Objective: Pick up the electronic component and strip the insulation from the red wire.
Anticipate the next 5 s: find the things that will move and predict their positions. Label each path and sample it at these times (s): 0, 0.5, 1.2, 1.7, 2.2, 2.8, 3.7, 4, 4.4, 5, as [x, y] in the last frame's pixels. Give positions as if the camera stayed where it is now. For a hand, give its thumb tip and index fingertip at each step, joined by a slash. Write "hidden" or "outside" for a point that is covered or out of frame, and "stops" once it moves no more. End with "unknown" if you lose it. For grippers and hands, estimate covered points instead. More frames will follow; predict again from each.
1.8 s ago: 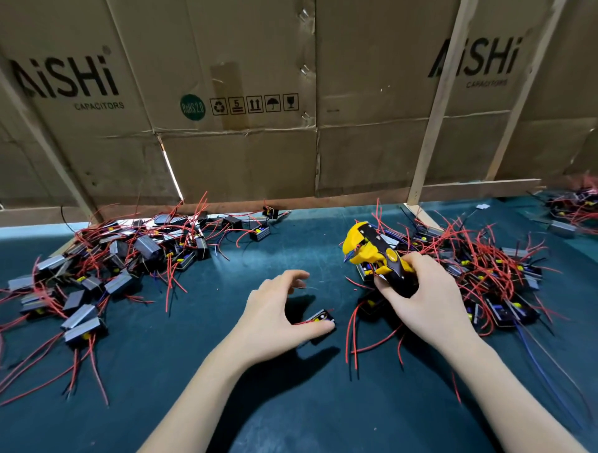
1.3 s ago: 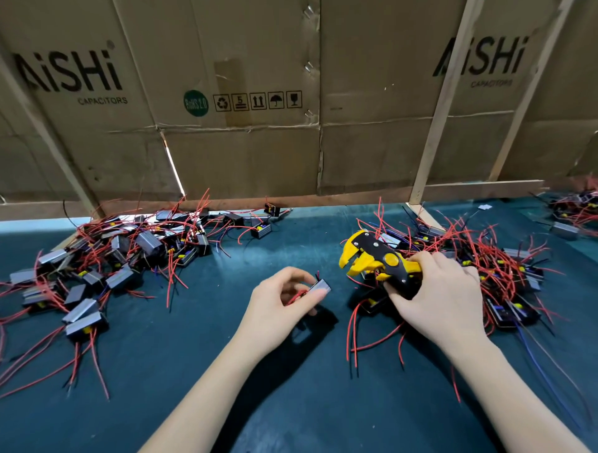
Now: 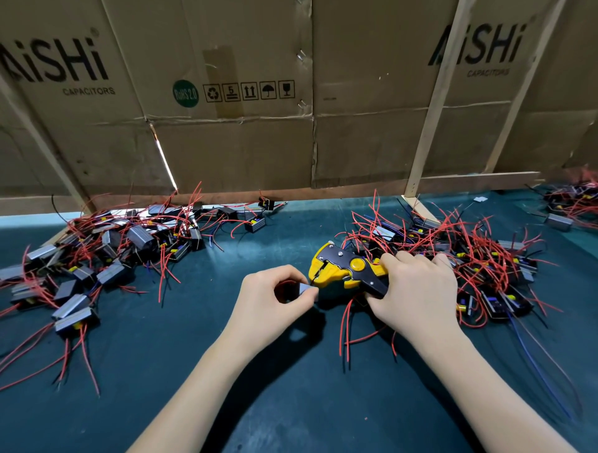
black capacitor with red wires: [301, 290] [298, 287] [296, 285] [291, 297] [290, 298] [293, 286] stops
left hand: [313, 290]/[307, 295] [305, 286]/[300, 291] [302, 279]/[306, 281] [304, 302]/[304, 291] [301, 305]/[302, 296] [305, 291]/[304, 286] [306, 298]/[291, 258] [305, 295]/[290, 258] [305, 292]/[286, 260] [311, 292]/[287, 258]
right hand: [371, 299]/[393, 284] [370, 285]/[398, 269] [363, 288]/[383, 273] [365, 286]/[386, 266] [365, 288]/[386, 269] [366, 290]/[387, 272] [361, 297]/[381, 278] [361, 303]/[381, 289] [360, 298]/[382, 284] [361, 282]/[386, 266]

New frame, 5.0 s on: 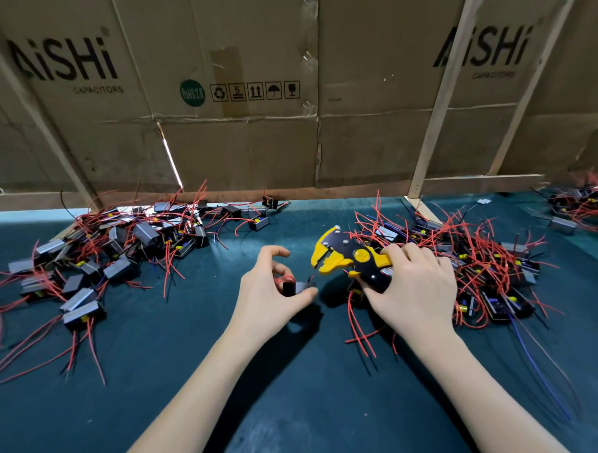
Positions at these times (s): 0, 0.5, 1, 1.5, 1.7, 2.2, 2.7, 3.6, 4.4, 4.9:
yellow and black wire stripper: [353, 257] [407, 227] [356, 267] [382, 253] [384, 253] [378, 256] [362, 270] [366, 264] [371, 260] [356, 263]
black capacitor with red wires: [294, 288] [342, 305] hidden hidden hidden hidden hidden hidden hidden hidden
black capacitor with red wires: [185, 248] [185, 248] [185, 248] [185, 248] [185, 249] [285, 287] [287, 287] [287, 287] [294, 290] [290, 295]
black capacitor with red wires: hidden hidden hidden hidden hidden [231, 261] [195, 266] [139, 275] stops
left hand: [313, 291]/[291, 256] [313, 282]/[313, 253] [180, 275]/[176, 262] [173, 274]/[161, 274] [180, 259]/[181, 263] [269, 300]/[262, 310] [241, 276]/[253, 251] [278, 273]/[276, 278] [297, 263]/[305, 264] [308, 276]/[309, 278]
right hand: [363, 281]/[389, 267] [380, 251]/[392, 258] [346, 275]/[331, 313] [363, 260]/[363, 291] [364, 267]/[360, 293] [349, 297]/[354, 294] [353, 311]/[338, 307] [352, 296]/[345, 309] [376, 284]/[406, 273] [360, 286]/[393, 276]

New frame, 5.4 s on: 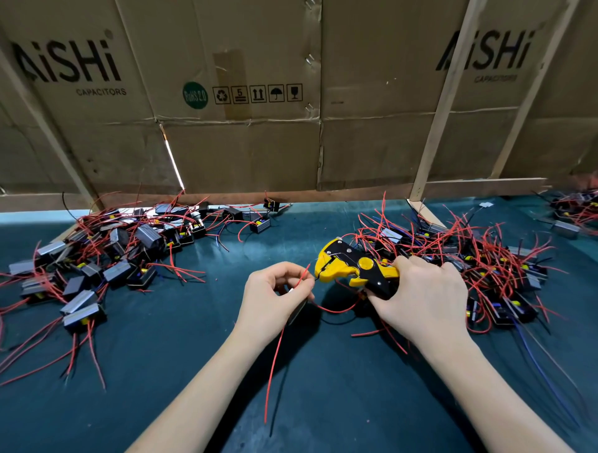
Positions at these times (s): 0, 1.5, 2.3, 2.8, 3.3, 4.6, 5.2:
yellow and black wire stripper: [357, 266] [351, 271] [381, 249] [379, 250] [378, 250] [347, 269] [346, 270]
black capacitor with red wires: [292, 301] [296, 322] [332, 273] stops
black capacitor with red wires: [141, 276] [141, 276] [141, 276] [145, 274] [259, 274] [302, 313] [292, 312]
left hand: [309, 282]/[310, 286] [318, 290]/[325, 308] [250, 266]/[243, 225] [142, 277]/[140, 272] [256, 258]/[268, 260] [308, 289]/[310, 297] [305, 289]/[306, 297]
right hand: [367, 295]/[400, 289] [365, 302]/[396, 294] [375, 268]/[404, 261] [372, 272]/[399, 266] [373, 270]/[398, 265] [359, 285]/[387, 274] [360, 299]/[386, 295]

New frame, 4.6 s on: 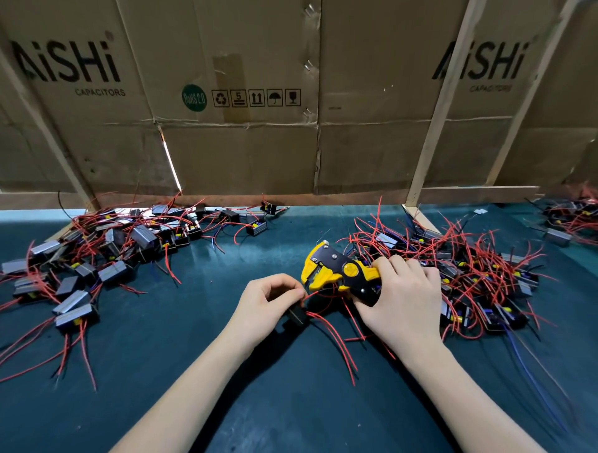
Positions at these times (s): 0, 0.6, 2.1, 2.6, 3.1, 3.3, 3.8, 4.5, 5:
yellow and black wire stripper: [342, 273] [340, 274] [347, 271] [343, 271] [370, 253] [380, 249] [383, 258] [365, 271] [352, 268]
black capacitor with red wires: hidden hidden hidden hidden hidden hidden [181, 272] [272, 278] [262, 291]
left hand: [302, 292]/[304, 300] [300, 292]/[301, 301] [304, 286]/[303, 293] [305, 287]/[303, 294] [305, 295]/[309, 272] [282, 283]/[281, 246] [187, 273]/[181, 263] [307, 279]/[297, 313] [281, 285]/[274, 290]
right hand: [353, 289]/[381, 278] [354, 303]/[380, 299] [357, 292]/[384, 281] [358, 302]/[384, 298] [368, 274]/[394, 264] [373, 266]/[397, 259] [375, 261]/[351, 296] [341, 295]/[333, 307] [337, 293]/[332, 307]

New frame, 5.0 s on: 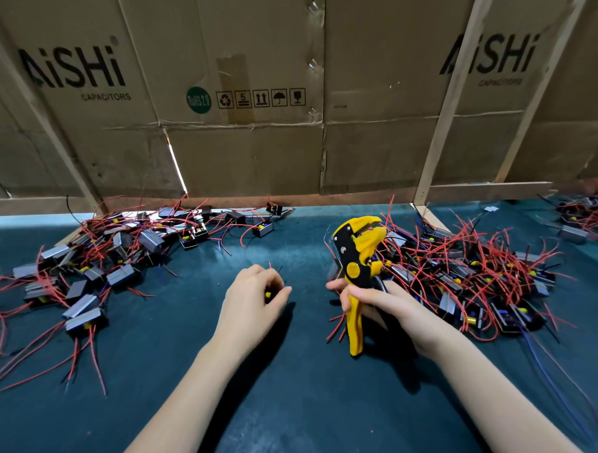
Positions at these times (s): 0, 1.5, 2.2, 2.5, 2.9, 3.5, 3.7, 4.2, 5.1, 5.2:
yellow and black wire stripper: [362, 269] [363, 266] [358, 273] [362, 269] [355, 276] [353, 277] [361, 265] [377, 261] [371, 270] [368, 271]
black capacitor with red wires: [270, 293] [305, 316] [304, 317] [303, 320] [303, 322] [300, 323] [301, 318] [350, 309] hidden hidden
left hand: [288, 287]/[282, 293] [317, 289]/[316, 296] [313, 292]/[312, 298] [316, 294]/[316, 302] [317, 301]/[317, 308] [316, 302]/[317, 308] [311, 295]/[313, 296] [169, 267]/[154, 243] [223, 266]/[221, 265] [255, 286]/[260, 283]
right hand: [346, 295]/[341, 310] [372, 300]/[406, 284] [370, 303]/[402, 297] [368, 293]/[404, 281] [366, 301]/[397, 282] [362, 306]/[395, 301] [369, 291]/[401, 274] [378, 283]/[408, 269] [353, 282]/[346, 320] [358, 273]/[347, 315]

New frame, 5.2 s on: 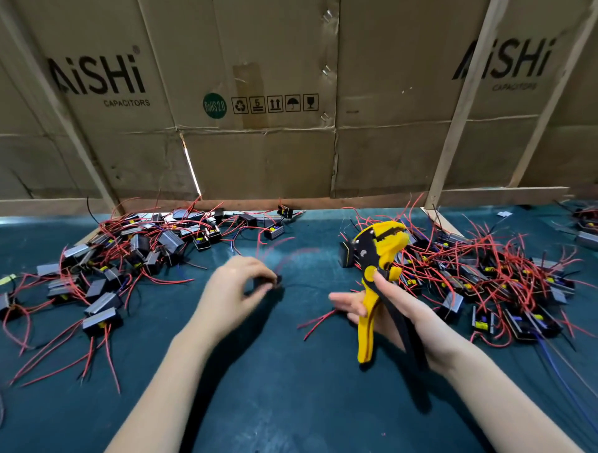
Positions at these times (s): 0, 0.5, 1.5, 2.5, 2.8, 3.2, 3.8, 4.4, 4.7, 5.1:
yellow and black wire stripper: [380, 275] [427, 255] [385, 267] [372, 270] [372, 271] [389, 264] [382, 268] [380, 270] [377, 270] [385, 262]
black capacitor with red wires: [267, 283] [279, 294] [298, 332] [300, 338] [299, 339] [288, 336] [305, 340] [308, 342] [308, 344] [304, 336]
left hand: [267, 287]/[273, 285] [294, 292]/[296, 271] [320, 288]/[323, 288] [323, 290]/[321, 298] [323, 292]/[322, 297] [322, 312]/[320, 311] [320, 295]/[314, 305] [321, 297]/[315, 306] [321, 298]/[315, 308] [312, 289]/[308, 298]
right hand: [370, 276]/[358, 318] [404, 256]/[389, 281] [391, 292]/[424, 282] [378, 293]/[411, 288] [375, 299]/[412, 302] [386, 282]/[423, 280] [384, 291]/[420, 284] [384, 292]/[415, 288] [379, 300]/[411, 300] [386, 284]/[420, 283]

